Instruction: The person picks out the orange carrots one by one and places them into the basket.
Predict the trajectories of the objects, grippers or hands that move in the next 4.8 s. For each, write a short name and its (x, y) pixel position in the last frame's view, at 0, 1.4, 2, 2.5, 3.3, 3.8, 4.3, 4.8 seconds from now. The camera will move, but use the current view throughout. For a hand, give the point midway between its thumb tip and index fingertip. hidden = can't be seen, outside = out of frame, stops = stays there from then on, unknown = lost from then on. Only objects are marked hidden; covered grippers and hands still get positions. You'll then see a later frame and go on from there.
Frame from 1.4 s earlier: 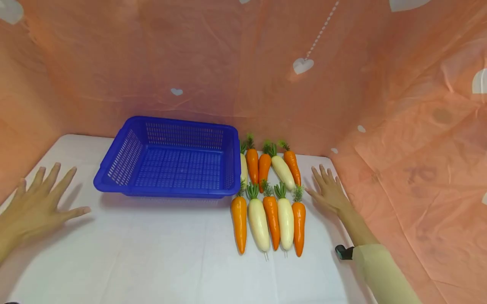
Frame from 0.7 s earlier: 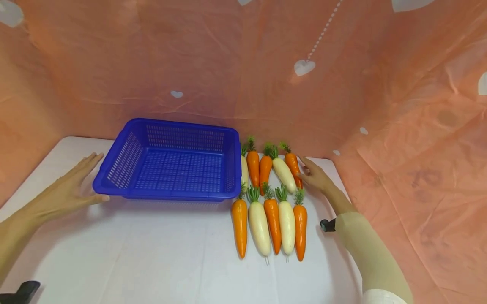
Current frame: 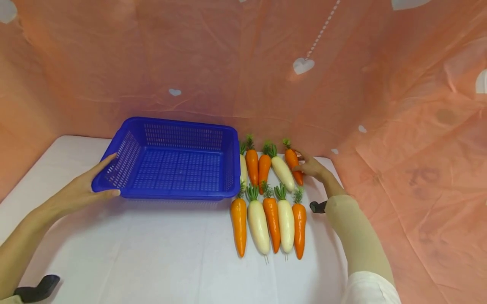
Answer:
orange carrot: (294, 165) (224, 150) (177, 155) (151, 165) (141, 168) stops
right hand: (289, 158) (218, 141) (170, 147) (143, 158) (140, 162) (176, 156) (218, 162) (260, 177)

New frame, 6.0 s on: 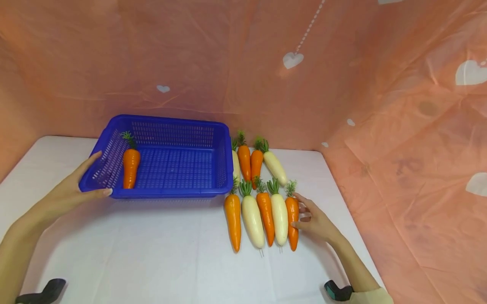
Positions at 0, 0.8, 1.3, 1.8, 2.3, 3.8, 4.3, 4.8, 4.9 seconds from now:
orange carrot: (293, 221) (295, 207) (275, 181) (246, 162) (213, 152) (147, 166) stops
right hand: (289, 209) (288, 195) (270, 170) (238, 149) (205, 141) (139, 159) (149, 155) (179, 152) (184, 153)

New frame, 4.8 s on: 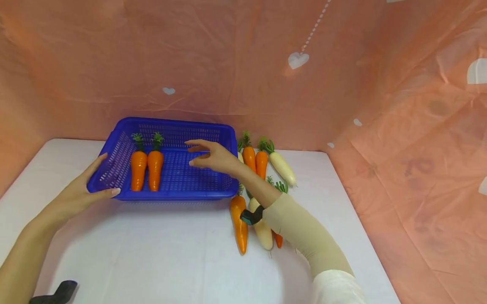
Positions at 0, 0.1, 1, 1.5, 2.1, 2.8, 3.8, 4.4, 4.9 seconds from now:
orange carrot: (278, 237) (278, 237) (278, 237) (278, 237) (277, 220) (274, 203) (220, 160) (184, 160) (169, 168)
white radish: (291, 218) (291, 218) (291, 218) (291, 218) (298, 204) hidden hidden hidden (302, 212)
right hand: (184, 153) (189, 154) (252, 172) (273, 196) (267, 206) (265, 190) (212, 148) (176, 151) (161, 159)

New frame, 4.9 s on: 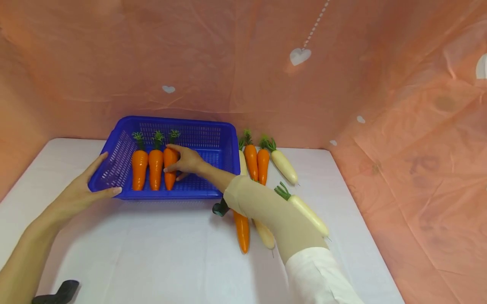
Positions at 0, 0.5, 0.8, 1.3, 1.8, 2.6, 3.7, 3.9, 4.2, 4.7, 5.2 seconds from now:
orange carrot: (263, 165) (263, 165) (263, 165) (263, 165) (263, 165) (262, 167) (262, 160) (261, 153) (248, 149) (226, 151) (204, 156)
right hand: (161, 158) (164, 158) (176, 147) (206, 141) (241, 142) (261, 156) (256, 152) (254, 146) (243, 140) (220, 139) (196, 145)

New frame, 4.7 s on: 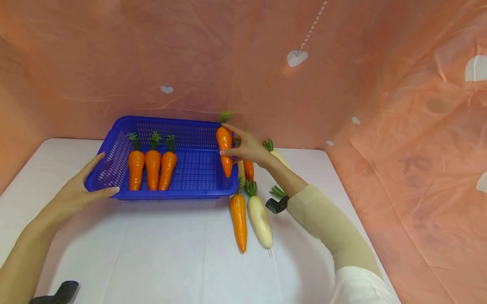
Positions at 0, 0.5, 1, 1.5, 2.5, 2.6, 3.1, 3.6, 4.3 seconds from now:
orange carrot: (225, 149) (203, 155) (186, 166) stops
orange carrot: (249, 169) (249, 169) (249, 169) (249, 169) (249, 169) (249, 169) (249, 169) (251, 158) (251, 156)
right hand: (218, 139) (195, 145) (177, 156) (174, 161) (222, 136) (227, 136) (246, 144) (244, 153) (245, 152)

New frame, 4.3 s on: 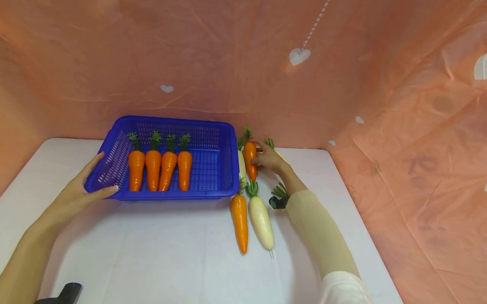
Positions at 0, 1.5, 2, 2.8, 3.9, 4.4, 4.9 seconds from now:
orange carrot: (250, 159) (212, 155) (199, 162) (199, 168) stops
white radish: (261, 222) (261, 222) (261, 222) (261, 222) (261, 222) (266, 231) (276, 216)
right hand: (246, 152) (206, 143) (193, 152) (193, 153) (240, 182) (235, 203) (233, 210)

